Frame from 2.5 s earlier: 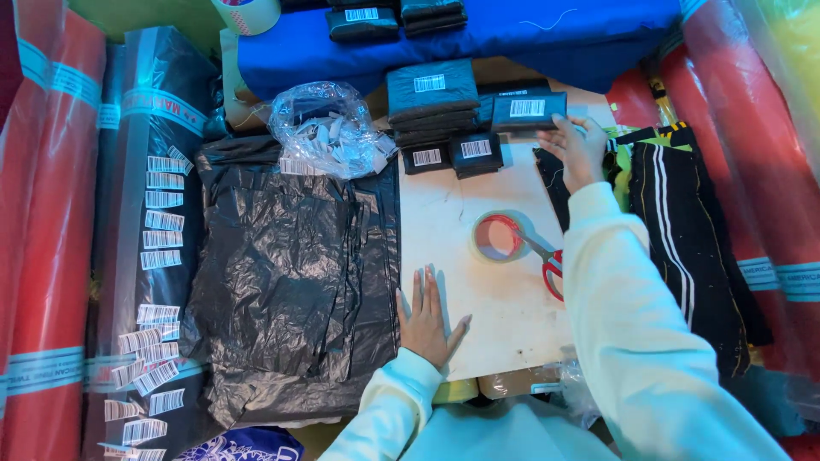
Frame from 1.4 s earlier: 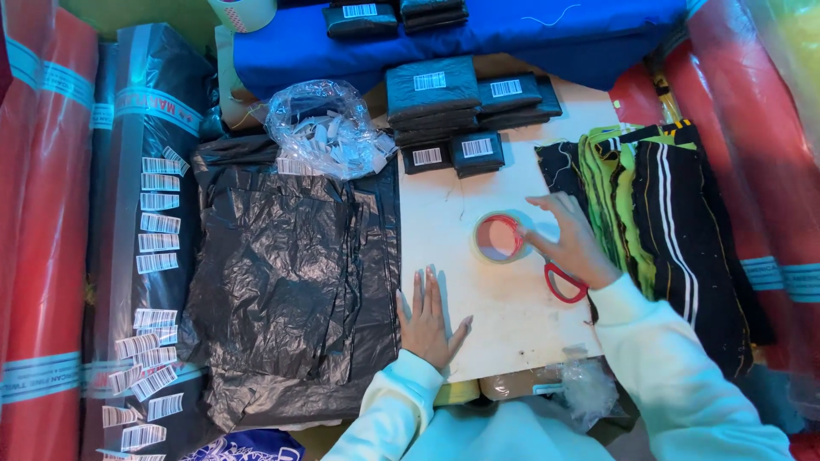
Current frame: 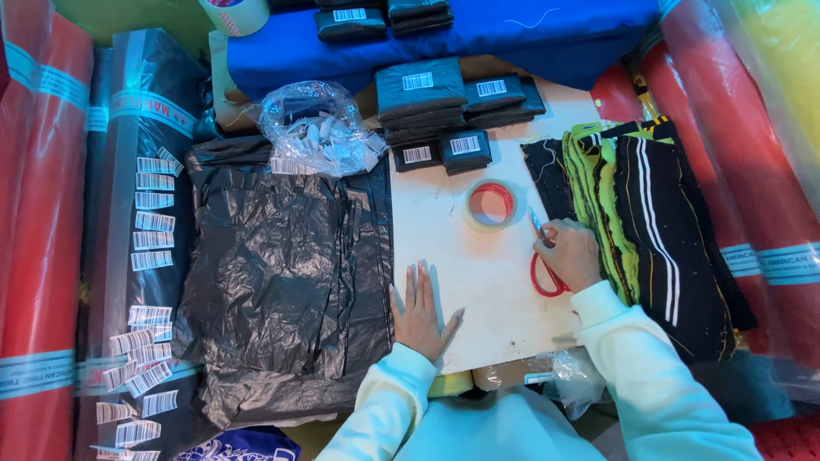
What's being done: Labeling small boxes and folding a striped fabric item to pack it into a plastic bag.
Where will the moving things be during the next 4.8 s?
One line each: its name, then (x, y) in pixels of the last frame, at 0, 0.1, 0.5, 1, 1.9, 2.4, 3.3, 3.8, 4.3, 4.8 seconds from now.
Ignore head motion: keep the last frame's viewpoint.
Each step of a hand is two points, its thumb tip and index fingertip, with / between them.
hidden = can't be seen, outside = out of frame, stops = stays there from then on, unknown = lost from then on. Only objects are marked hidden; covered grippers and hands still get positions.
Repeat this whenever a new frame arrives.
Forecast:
red-handled scissors: (545, 252) (544, 250) (524, 244) (523, 241) (530, 219) stops
small black plastic sheet: hidden hidden hidden hidden (279, 259) (285, 238) (376, 262) (449, 280) (452, 278) (468, 277)
large black plastic sheet: (273, 262) (273, 262) (273, 262) (273, 262) (271, 277) (272, 272) (365, 276) (443, 296) (446, 293) (446, 289)
left hand: (462, 311)/(427, 269) (461, 310)/(427, 270) (462, 311)/(426, 270) (453, 309)/(422, 271) (327, 278)/(318, 262) (287, 293)/(289, 266) (433, 300)/(422, 276) (367, 289)/(341, 265) (332, 286)/(315, 265) (390, 296)/(372, 267)
right hand: (533, 240)/(543, 233) (530, 235)/(543, 226) (503, 237)/(501, 216) (502, 219)/(498, 210) (529, 242)/(539, 219) (633, 207)/(645, 197) (450, 302)/(448, 271) (484, 264)/(480, 258) (478, 257)/(494, 279) (508, 235)/(515, 233)

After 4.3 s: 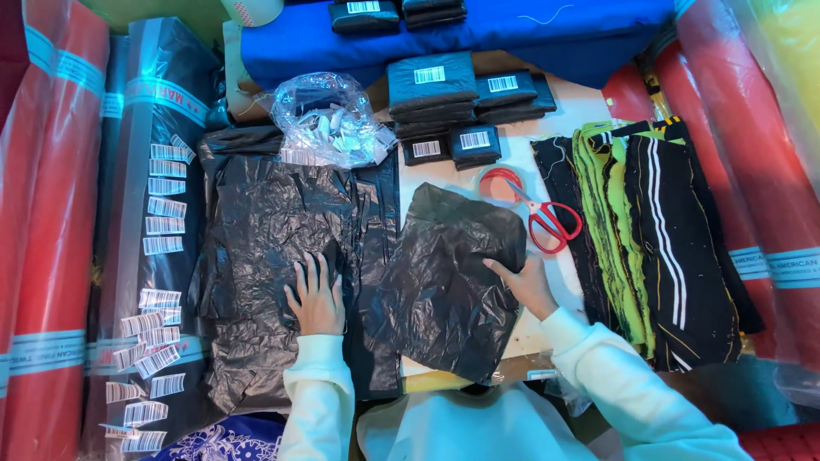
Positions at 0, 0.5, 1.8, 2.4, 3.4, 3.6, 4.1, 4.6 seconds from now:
small black plastic sheet: (457, 273) (474, 273) (444, 270) (446, 267) (471, 261) (476, 266) (499, 258) (486, 270)
large black plastic sheet: (451, 287) (452, 283) (440, 287) (440, 288) (435, 290) (430, 289) (391, 273) (291, 269)
left hand: (338, 278)/(321, 256) (395, 289)/(378, 260) (480, 315)/(456, 277) (347, 297)/(304, 276) (407, 291)/(383, 273) (401, 281)/(362, 260) (364, 279)/(331, 246) (263, 276)/(228, 236)
right hand: (484, 253)/(499, 275) (515, 231)/(522, 229) (483, 242)/(470, 239) (469, 251)/(470, 221) (483, 254)/(489, 265) (493, 258)/(500, 275) (512, 254)/(507, 265) (489, 326)/(457, 328)

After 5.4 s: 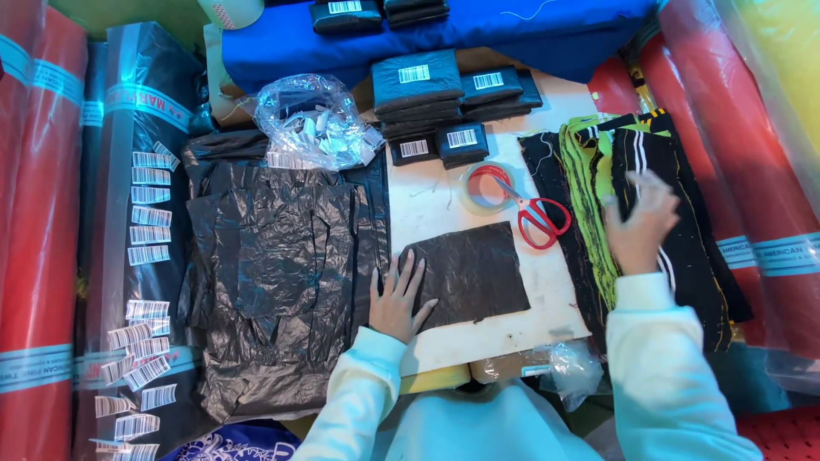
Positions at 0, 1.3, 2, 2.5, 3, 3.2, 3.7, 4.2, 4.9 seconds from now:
black fabric strip with white stripes: (665, 234) (682, 189) (514, 303) (472, 279) (443, 272) stops
left hand: (436, 300)/(424, 261) (434, 300)/(418, 263) (436, 283)/(433, 280) (380, 284)/(376, 280) (334, 283)/(328, 274) (334, 283)/(333, 281) (336, 285)/(335, 283) (336, 285)/(333, 284) (337, 289)/(320, 277)
right hand: (609, 197)/(628, 175) (721, 212)/(725, 204) (530, 298)/(541, 262) (565, 260)/(568, 252) (553, 241)/(556, 244) (533, 262)/(545, 263) (535, 257)/(540, 249) (544, 239)/(548, 233) (546, 245)/(549, 236)

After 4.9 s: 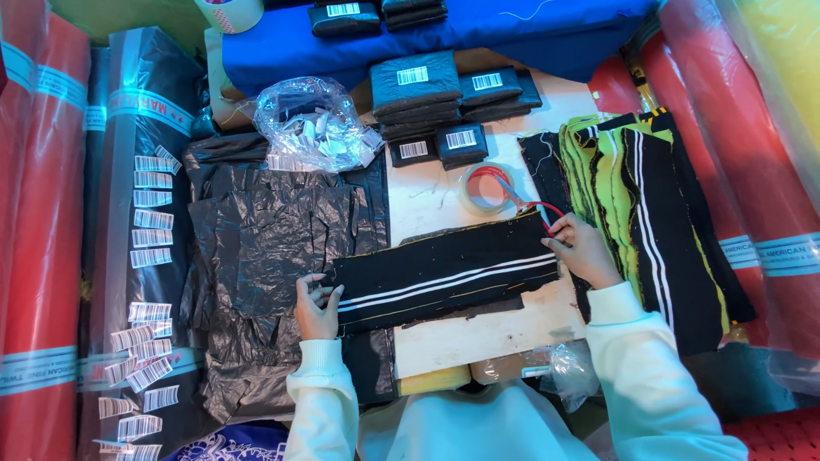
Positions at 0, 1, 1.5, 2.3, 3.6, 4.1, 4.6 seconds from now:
black fabric strip with white stripes: (445, 271) (462, 268) (439, 277) (432, 276) (486, 261) stops
left hand: (338, 289)/(321, 277) (405, 285)/(408, 282) (409, 282)/(406, 291) (419, 286)/(416, 295) (448, 315)/(444, 306) (440, 312)/(438, 313) (448, 327)/(443, 320)
right hand: (547, 244)/(550, 235) (513, 252)/(523, 235) (454, 287)/(453, 274) (440, 324)/(438, 270) (582, 236)/(590, 233) (592, 234)/(601, 230) (588, 246)/(598, 224)

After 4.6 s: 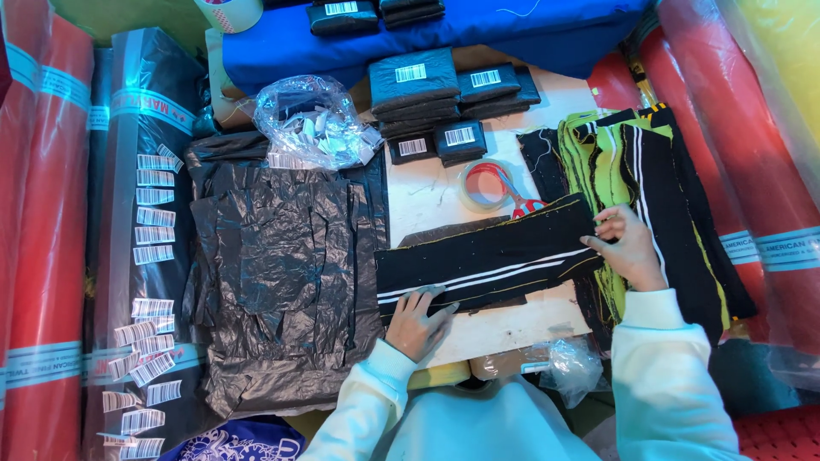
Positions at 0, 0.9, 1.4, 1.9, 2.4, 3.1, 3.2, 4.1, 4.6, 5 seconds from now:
black fabric strip with white stripes: (487, 259) (450, 273) (446, 274) (444, 273) (444, 274) (443, 271) (443, 271) (425, 278) stops
left hand: (448, 323)/(442, 315) (412, 277)/(406, 283) (404, 282)/(382, 263) (398, 289)/(385, 265) (405, 293)/(398, 262) (468, 292)/(459, 250) (467, 294)/(458, 250) (431, 271)/(425, 255) (433, 274)/(430, 254) (436, 281)/(429, 258)
right hand: (588, 242)/(597, 220) (471, 269)/(472, 257) (491, 303)/(492, 276) (487, 275)/(496, 269) (494, 274)/(486, 247) (483, 283)/(494, 255) (473, 289)/(478, 258) (441, 277)/(434, 269) (433, 294)/(430, 256) (452, 300)/(464, 269)

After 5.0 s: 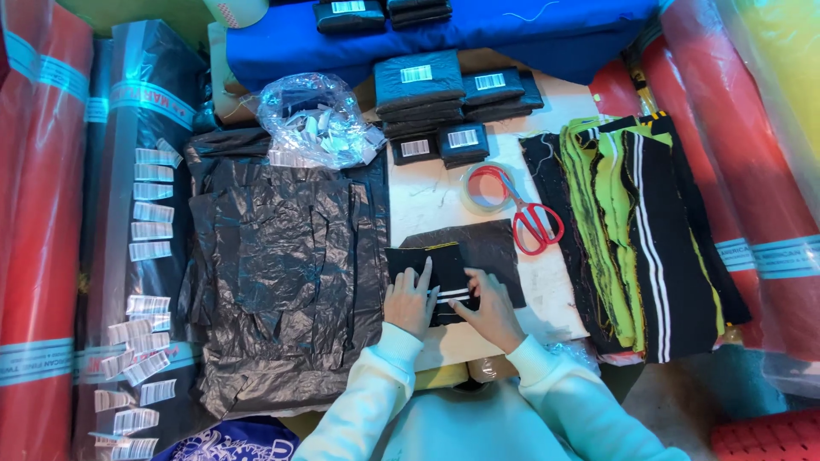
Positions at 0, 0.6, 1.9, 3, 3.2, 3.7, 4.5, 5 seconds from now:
small black plastic sheet: (484, 252) (484, 252) (484, 252) (484, 252) (484, 252) (466, 277) (462, 260) (462, 258)
black fabric strip with white stripes: (428, 283) (432, 280) (460, 271) (458, 267) (460, 267) (462, 266) (457, 261) (456, 260)
left hand: (437, 285)/(430, 262) (426, 258)/(417, 261) (442, 274)/(443, 249) (454, 288)/(457, 283) (464, 307)/(458, 285) (460, 309)/(444, 305) (444, 272)/(442, 276) (441, 271)/(438, 275)
right hand: (452, 305)/(465, 274) (449, 304)/(427, 275) (466, 278)/(454, 252) (471, 285)/(465, 281) (476, 286)/(475, 283) (475, 304)/(479, 283) (481, 273)/(481, 267) (481, 270)/(480, 266)

